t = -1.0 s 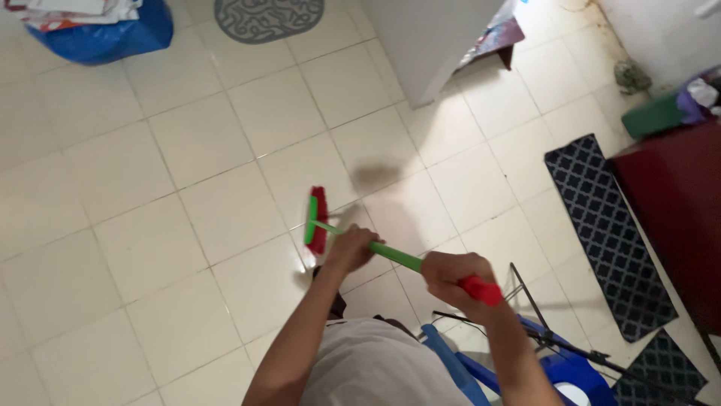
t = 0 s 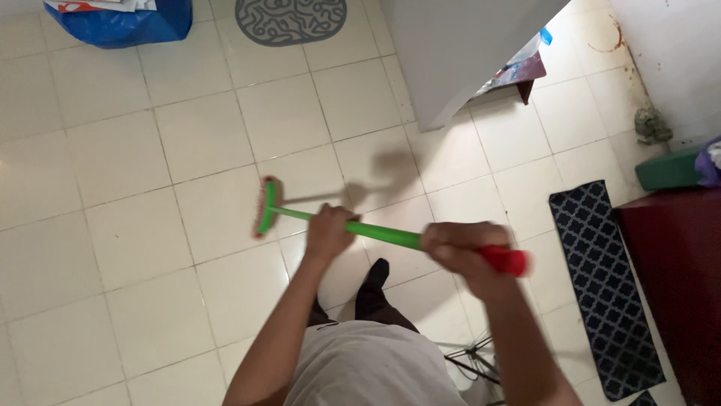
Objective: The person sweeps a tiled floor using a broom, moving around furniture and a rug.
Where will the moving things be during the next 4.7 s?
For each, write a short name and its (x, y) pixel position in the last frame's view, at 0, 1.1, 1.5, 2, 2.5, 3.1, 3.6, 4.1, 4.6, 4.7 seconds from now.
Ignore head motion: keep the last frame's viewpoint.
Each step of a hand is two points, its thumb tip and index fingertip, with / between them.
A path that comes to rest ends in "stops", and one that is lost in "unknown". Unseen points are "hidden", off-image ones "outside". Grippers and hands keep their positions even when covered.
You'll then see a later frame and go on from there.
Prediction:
green and red broom: (372, 231) (411, 136) (325, 119) (403, 46) (461, 65) (378, 72) outside outside (308, 14) (291, 20)
left hand: (356, 223)/(355, 223) (412, 151)/(402, 159) (321, 139)/(322, 136) (395, 78)/(394, 78) (452, 98)/(456, 95) (363, 90)/(358, 99) (385, 38)/(384, 37) (410, 25)/(411, 32) (315, 55)/(315, 57) (296, 54)/(295, 62)
right hand: (439, 246)/(452, 259) (447, 136)/(477, 130) (359, 101)/(381, 96) outside (481, 24)/(507, 18) (424, 36)/(432, 39) outside outside outside outside

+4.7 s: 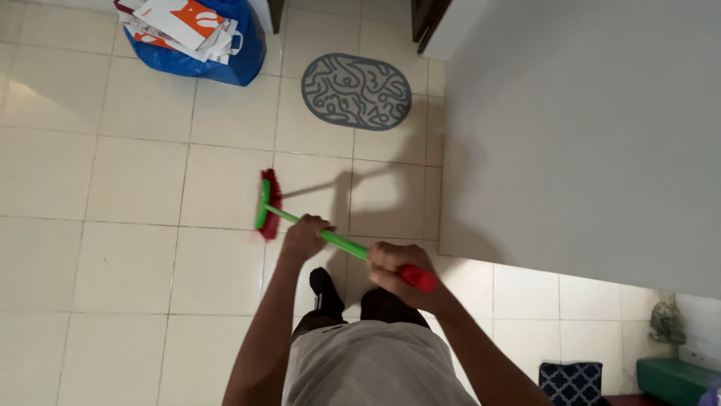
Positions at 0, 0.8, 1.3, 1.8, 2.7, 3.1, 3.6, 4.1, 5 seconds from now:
green and red broom: (337, 240) (528, 183) (474, 160) (366, 118) outside outside outside outside outside
left hand: (334, 231)/(331, 232) (503, 196)/(504, 189) (458, 177)/(461, 170) (359, 133)/(357, 134) outside/(318, 12) outside outside outside outside
right hand: (371, 278)/(396, 280) (607, 180)/(611, 178) (516, 160)/(546, 157) (410, 108)/(437, 100) outside outside outside outside outside

